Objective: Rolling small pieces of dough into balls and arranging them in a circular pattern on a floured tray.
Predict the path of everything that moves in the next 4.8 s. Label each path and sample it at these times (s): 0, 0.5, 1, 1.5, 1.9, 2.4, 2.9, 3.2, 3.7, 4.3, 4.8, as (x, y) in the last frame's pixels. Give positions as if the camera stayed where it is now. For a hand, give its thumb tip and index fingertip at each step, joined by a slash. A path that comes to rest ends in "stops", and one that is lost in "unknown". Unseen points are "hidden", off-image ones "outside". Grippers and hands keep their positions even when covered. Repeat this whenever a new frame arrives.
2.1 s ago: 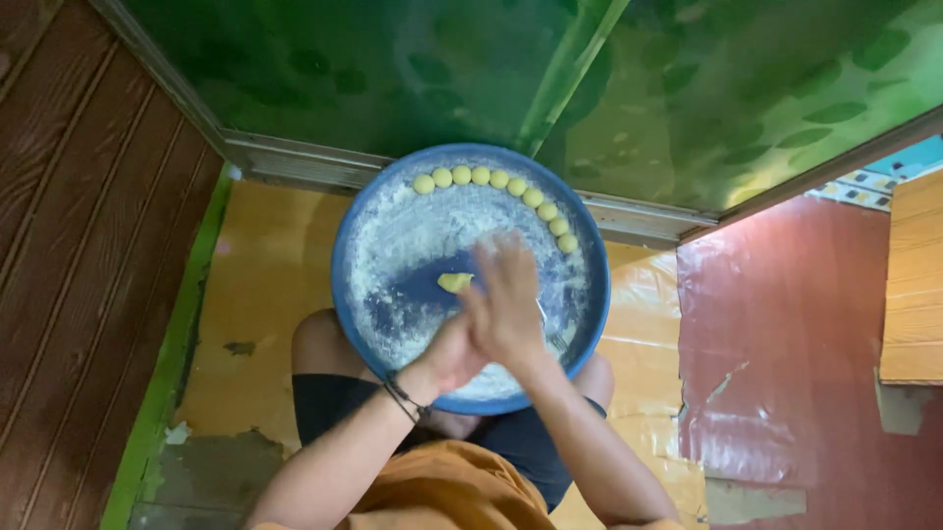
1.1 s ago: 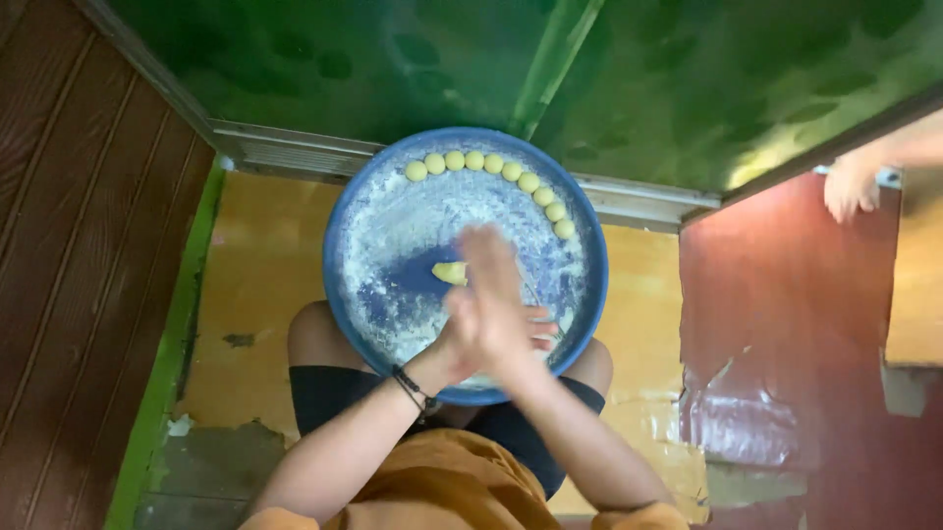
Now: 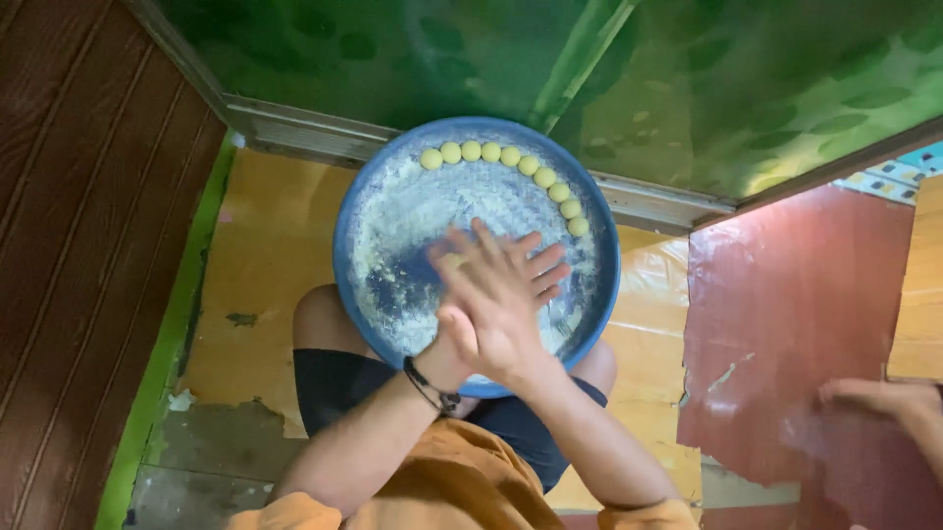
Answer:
small pale yellow dough piece: hidden hidden hidden hidden hidden (497, 303) (520, 278) (502, 282) (509, 279) (507, 268) (524, 252)
left hand: (438, 299)/(455, 233) (457, 291)/(517, 266) (467, 259)/(505, 240) (467, 295)/(519, 275) (452, 258)/(491, 239) (493, 285)/(510, 276) (512, 286)/(516, 263) (509, 290)/(504, 266) (501, 284)/(499, 271) (470, 262)/(472, 249) (509, 292)/(518, 261)
right hand: (527, 275)/(532, 214) (475, 290)/(484, 234) (423, 352)/(433, 282) (448, 321)/(461, 259) (421, 341)/(430, 276) (517, 279)/(519, 242) (512, 293)/(528, 260) (503, 297)/(514, 260) (524, 284)/(524, 266) (546, 282)/(546, 262) (507, 276)/(534, 250)

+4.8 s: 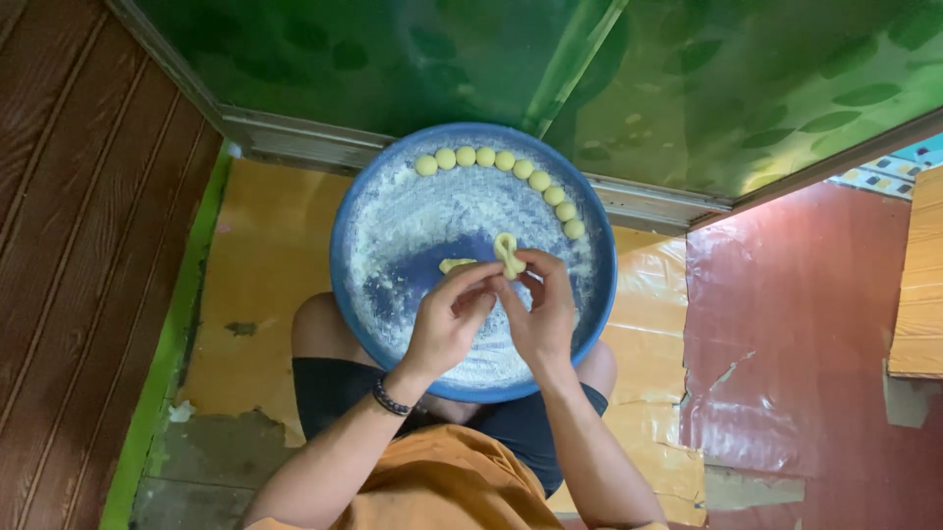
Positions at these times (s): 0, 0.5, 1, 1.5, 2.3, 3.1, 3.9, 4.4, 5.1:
small pale yellow dough piece: (508, 255) (490, 283) (495, 288) (490, 280) (501, 272) (494, 300) (483, 281) (484, 263) (499, 292)
left hand: (495, 294)/(502, 263) (492, 290)/(491, 269) (474, 290)/(481, 273) (447, 277)/(452, 263) (478, 294)/(489, 269) (491, 304)/(492, 291) (443, 278)/(446, 264) (465, 276)/(462, 256) (494, 296)/(498, 277)
right hand: (493, 279)/(519, 252) (499, 301)/(506, 266) (526, 292)/(517, 279) (543, 284)/(539, 272) (516, 283)/(522, 268) (518, 305)/(512, 295) (529, 291)/(529, 282) (515, 281)/(524, 271) (519, 294)/(511, 281)

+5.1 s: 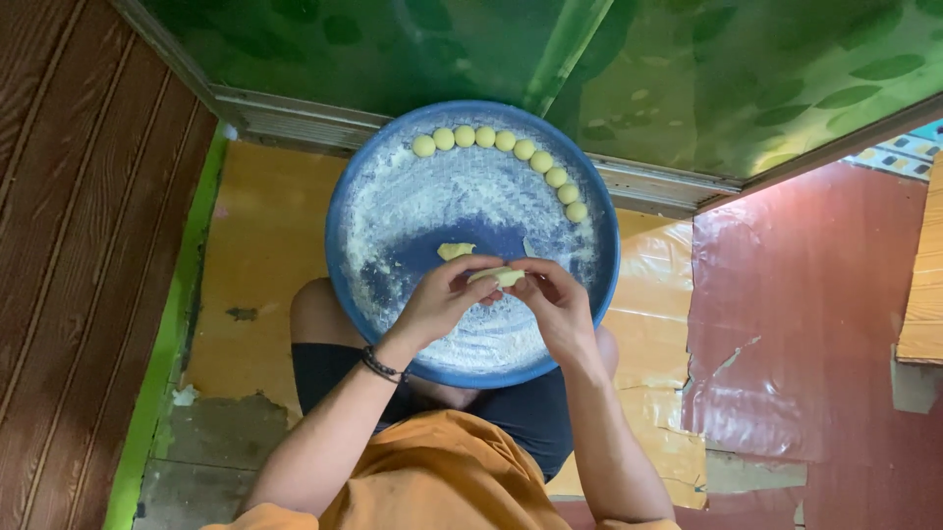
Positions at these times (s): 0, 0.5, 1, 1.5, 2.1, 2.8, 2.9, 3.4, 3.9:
small pale yellow dough piece: (500, 277) (483, 282) (492, 272) (487, 259) (495, 271) (491, 285) (491, 284) (491, 276) (482, 257)
left hand: (495, 281)/(500, 262) (491, 287)/(490, 270) (458, 278)/(470, 263) (445, 255)/(445, 243) (491, 284)/(480, 243) (478, 287)/(484, 273) (476, 287)/(482, 273) (457, 275)/(456, 258) (472, 273)/(471, 252)
right hand: (521, 279)/(513, 266) (507, 288)/(504, 279) (533, 275)/(534, 267) (536, 273)/(541, 264) (510, 278)/(518, 265) (521, 286)/(519, 277) (527, 286)/(524, 277) (538, 282)/(538, 270) (496, 270)/(502, 259)

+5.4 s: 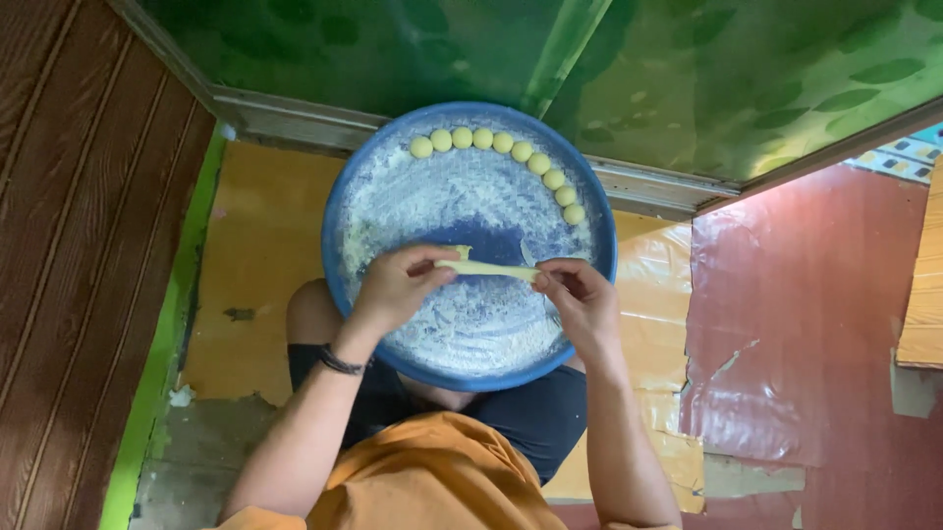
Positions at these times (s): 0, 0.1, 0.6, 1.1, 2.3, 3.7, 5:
small pale yellow dough piece: (489, 269) (488, 268) (495, 273) (488, 284) (479, 260) (495, 281) (470, 278)
left hand: (453, 273)/(456, 259) (461, 279)/(464, 262) (473, 284)/(464, 245) (487, 294)/(489, 276) (484, 271)/(478, 247) (470, 289)/(477, 272) (479, 290)/(473, 249)
right hand: (542, 276)/(542, 268) (533, 275)/(537, 267) (514, 283)/(515, 268) (513, 286)/(513, 274) (496, 288)/(492, 262) (524, 286)/(526, 268) (492, 287)/(494, 266)

